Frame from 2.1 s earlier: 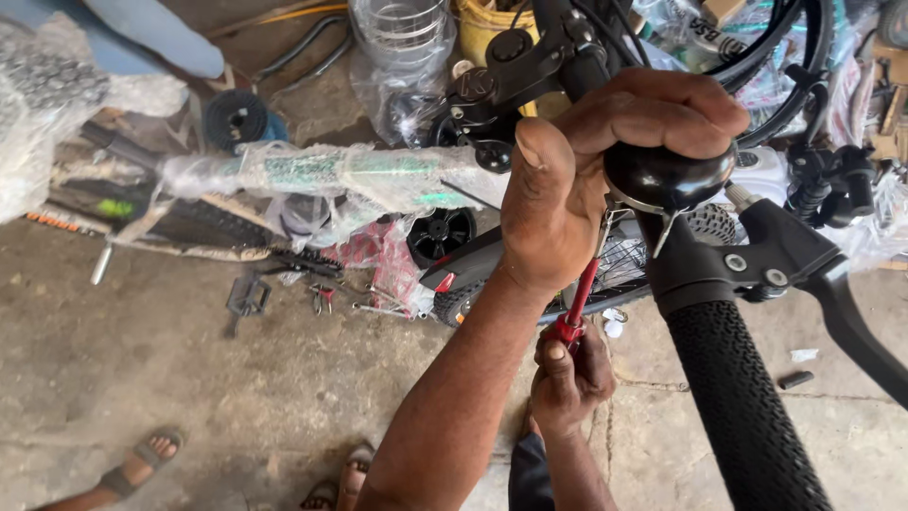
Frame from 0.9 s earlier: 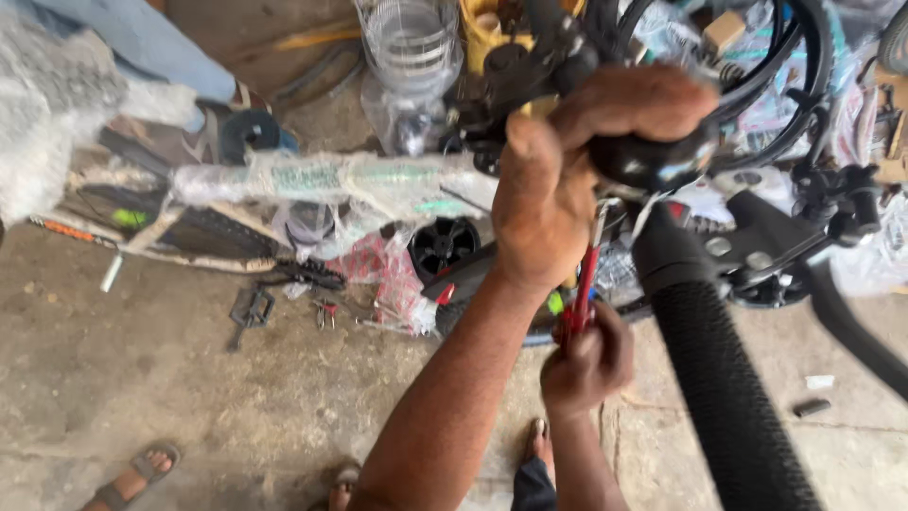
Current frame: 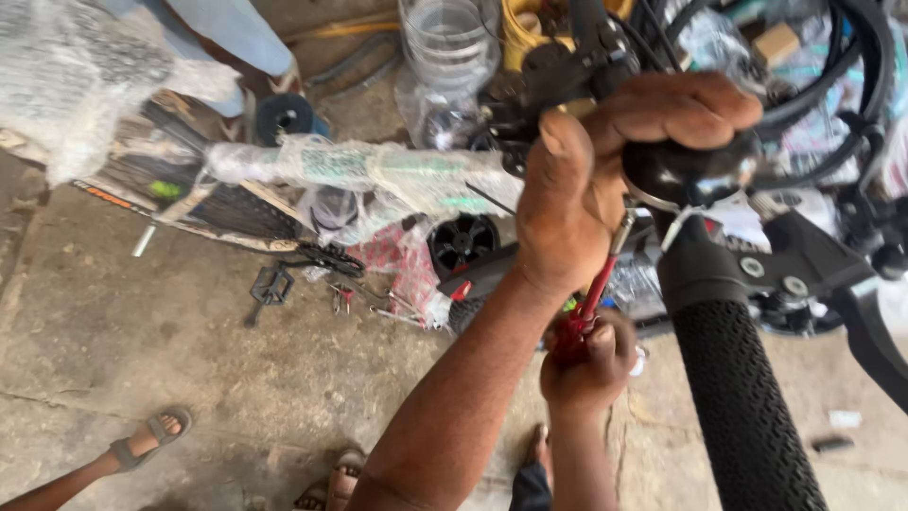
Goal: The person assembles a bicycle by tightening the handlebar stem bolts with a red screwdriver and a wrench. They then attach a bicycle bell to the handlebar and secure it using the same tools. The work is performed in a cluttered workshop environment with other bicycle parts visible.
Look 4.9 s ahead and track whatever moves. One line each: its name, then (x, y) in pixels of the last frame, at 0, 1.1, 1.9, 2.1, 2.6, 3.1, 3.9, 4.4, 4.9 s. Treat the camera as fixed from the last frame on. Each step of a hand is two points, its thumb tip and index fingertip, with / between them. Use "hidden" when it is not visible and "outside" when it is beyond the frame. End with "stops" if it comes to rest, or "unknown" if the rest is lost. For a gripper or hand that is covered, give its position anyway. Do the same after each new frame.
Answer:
bicycle with plastic-wrapped frame: (426, 182) (424, 183) (433, 184) (430, 183) (461, 172) (462, 176) (458, 177) (442, 187) (441, 183)
red screwdriver: (596, 291) (601, 294) (585, 303) (576, 306) (629, 312) (627, 331) (616, 318) (642, 305) (599, 316)
black bicycle bell: (690, 168) (678, 178) (679, 175) (671, 176) (720, 155) (669, 177) (686, 167) (660, 173) (669, 162)
left hand: (542, 132)/(696, 170) (546, 134)/(692, 174) (527, 140)/(668, 181) (522, 135)/(666, 176) (663, 195)/(696, 125) (692, 206)/(693, 121) (709, 204)/(688, 116) (677, 195)/(646, 128) (692, 183)/(660, 112)
right hand: (614, 336)/(593, 315) (578, 337)/(604, 324) (600, 330)/(551, 323) (582, 323)/(546, 351) (634, 363)/(619, 322) (627, 350)/(616, 338) (622, 335)/(599, 332) (638, 327)/(656, 304) (611, 346)/(575, 336)

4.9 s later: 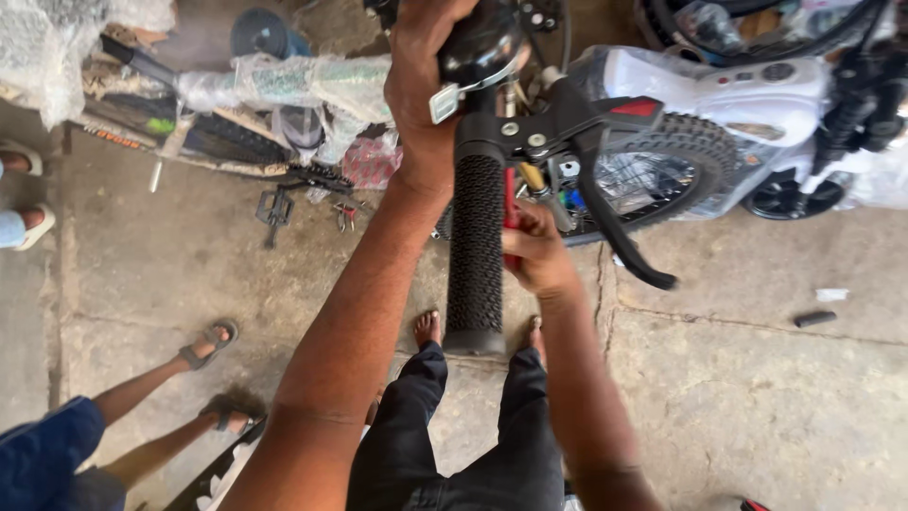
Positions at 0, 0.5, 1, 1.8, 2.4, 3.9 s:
bicycle with plastic-wrapped frame: (355, 88) (313, 105) (306, 94) (308, 101) (329, 114) (329, 114)
red screwdriver: (509, 199) (556, 250) (563, 329) (528, 264) (512, 265) (323, 311)
left hand: (513, 67)/(460, 5) (421, 103)/(440, 69) (398, 58)/(508, 104) (418, 60)/(527, 114) (336, 161)/(362, 181) (339, 324)/(349, 331)
right hand: (514, 223)/(494, 218) (544, 305)/(545, 302) (521, 392)/(519, 392) (515, 335)/(519, 334) (513, 318)/(518, 318) (331, 351)/(343, 347)

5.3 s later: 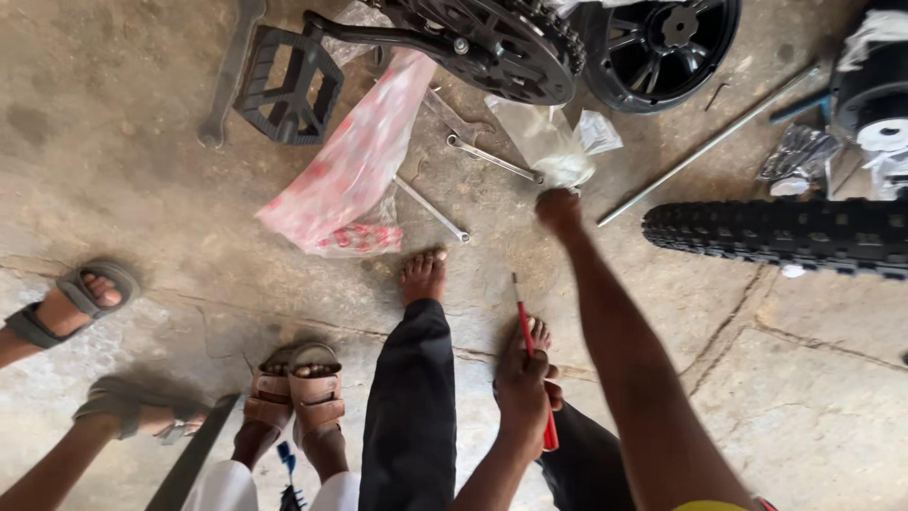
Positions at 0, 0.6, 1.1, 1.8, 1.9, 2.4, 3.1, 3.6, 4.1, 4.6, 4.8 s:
red screwdriver: (529, 345) (518, 339) (510, 203) (510, 203) (510, 203) (510, 203) (510, 203) (510, 203) hidden hidden hidden
small steel wrench: hidden hidden (552, 278) outside hidden hidden hidden hidden hidden hidden hidden
small clear plastic bag: (542, 142) (575, 136) (535, 151) (535, 151) hidden hidden hidden hidden hidden hidden hidden
left hand: (541, 352)/(539, 327) (536, 345)/(538, 336) (524, 366)/(510, 332) outside outside unknown
right hand: (546, 180)/(553, 159) (563, 193)/(575, 162) (553, 296)/(555, 312) outside unknown

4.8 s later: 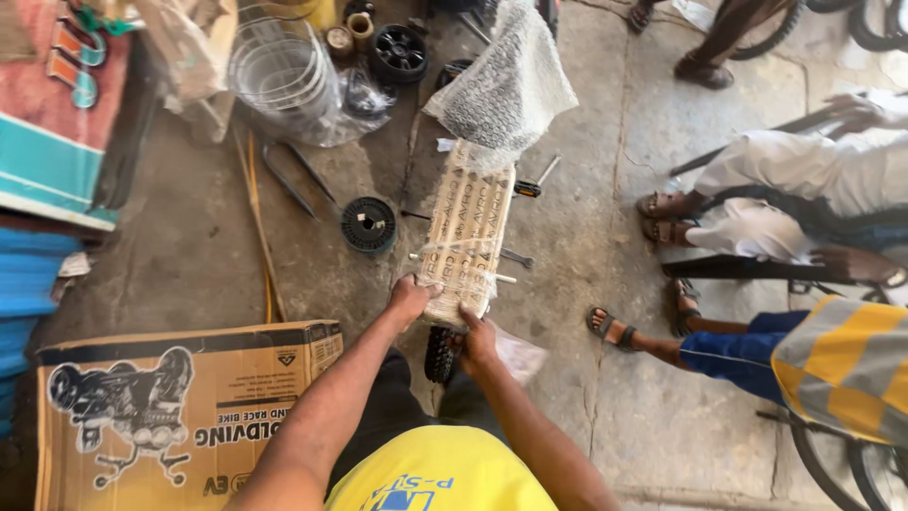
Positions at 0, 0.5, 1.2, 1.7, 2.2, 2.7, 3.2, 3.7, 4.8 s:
bicycle with plastic-wrapped frame: (511, 71) (538, 84) (611, 119) (603, 73) outside outside outside (608, 2) (601, 37)
small steel wrench: hidden hidden hidden hidden (535, 14) outside outside outside (527, 267)
left hand: (440, 286)/(432, 283) (475, 298)/(469, 297) (530, 349)/(531, 339) (444, 131)/(431, 120) outside outside outside outside outside
right hand: (461, 306)/(455, 310) (494, 318)/(491, 316) (648, 363)/(642, 364) (674, 324)/(685, 339) (529, 13)/(525, 8) outside outside outside (548, 282)/(550, 277)

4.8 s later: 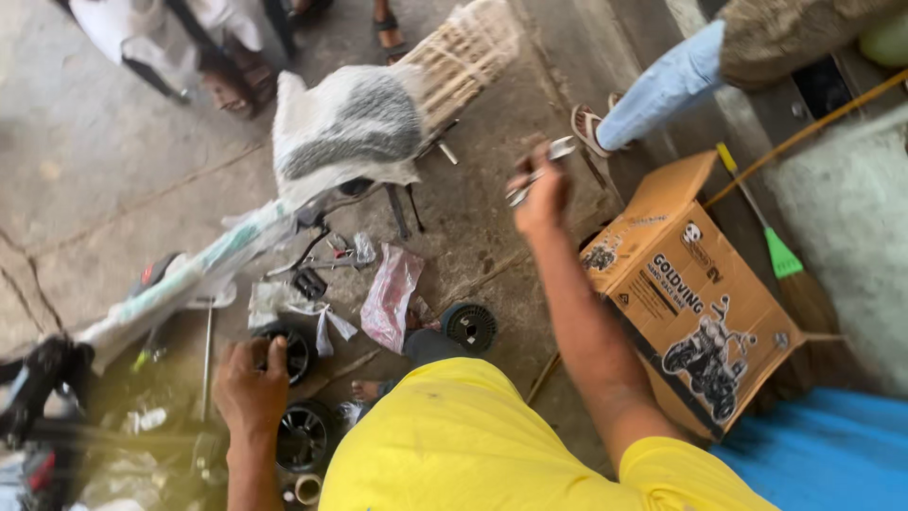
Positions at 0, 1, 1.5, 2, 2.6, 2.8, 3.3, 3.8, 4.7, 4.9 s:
small steel wrench: (541, 170) (677, 105) (675, 109) (530, 226) (269, 436) outside (159, 463) (186, 458) (232, 450) (212, 460)
red hex key set: hidden hidden (697, 69) (520, 259) outside outside outside (202, 501) (231, 509) (230, 510)
left hand: (280, 342)/(266, 348) (304, 330)/(291, 330) (304, 332)/(292, 330) (287, 365)/(279, 366) outside outside outside (197, 496)/(198, 503) (210, 500)/(219, 500) (224, 500)/(231, 504)
right hand: (547, 146)/(535, 147) (738, 65)/(715, 70) (680, 67)/(706, 70) (541, 84)/(566, 75) outside outside (166, 483)/(186, 481) (179, 476)/(208, 466) (195, 468)/(203, 472) (223, 475)/(210, 483)

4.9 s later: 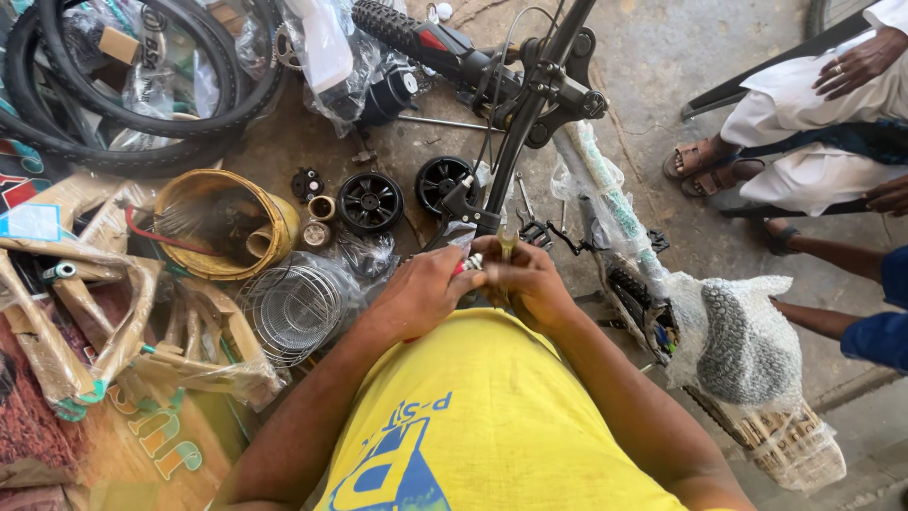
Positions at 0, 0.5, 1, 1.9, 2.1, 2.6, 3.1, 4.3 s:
small steel wrench: (506, 255) (504, 249) (501, 242) (506, 253) (515, 260) (534, 259) (523, 248) (521, 225)
red hex key set: (460, 270) (465, 273) (459, 269) (434, 284) (437, 286) (453, 283) (462, 248) (470, 224)
left hand: (483, 276)/(461, 268) (488, 281)/(465, 272) (486, 276)/(468, 265) (478, 247)/(472, 249) (485, 259)/(479, 257) (489, 257)/(482, 263) (489, 205)/(483, 205) (502, 195)/(487, 191)
right hand: (493, 266)/(481, 249) (488, 253)/(473, 248) (487, 244)/(470, 246) (473, 268)/(465, 243) (481, 273)/(478, 255) (503, 267)/(506, 251) (510, 212)/(502, 212) (530, 182)/(505, 197)

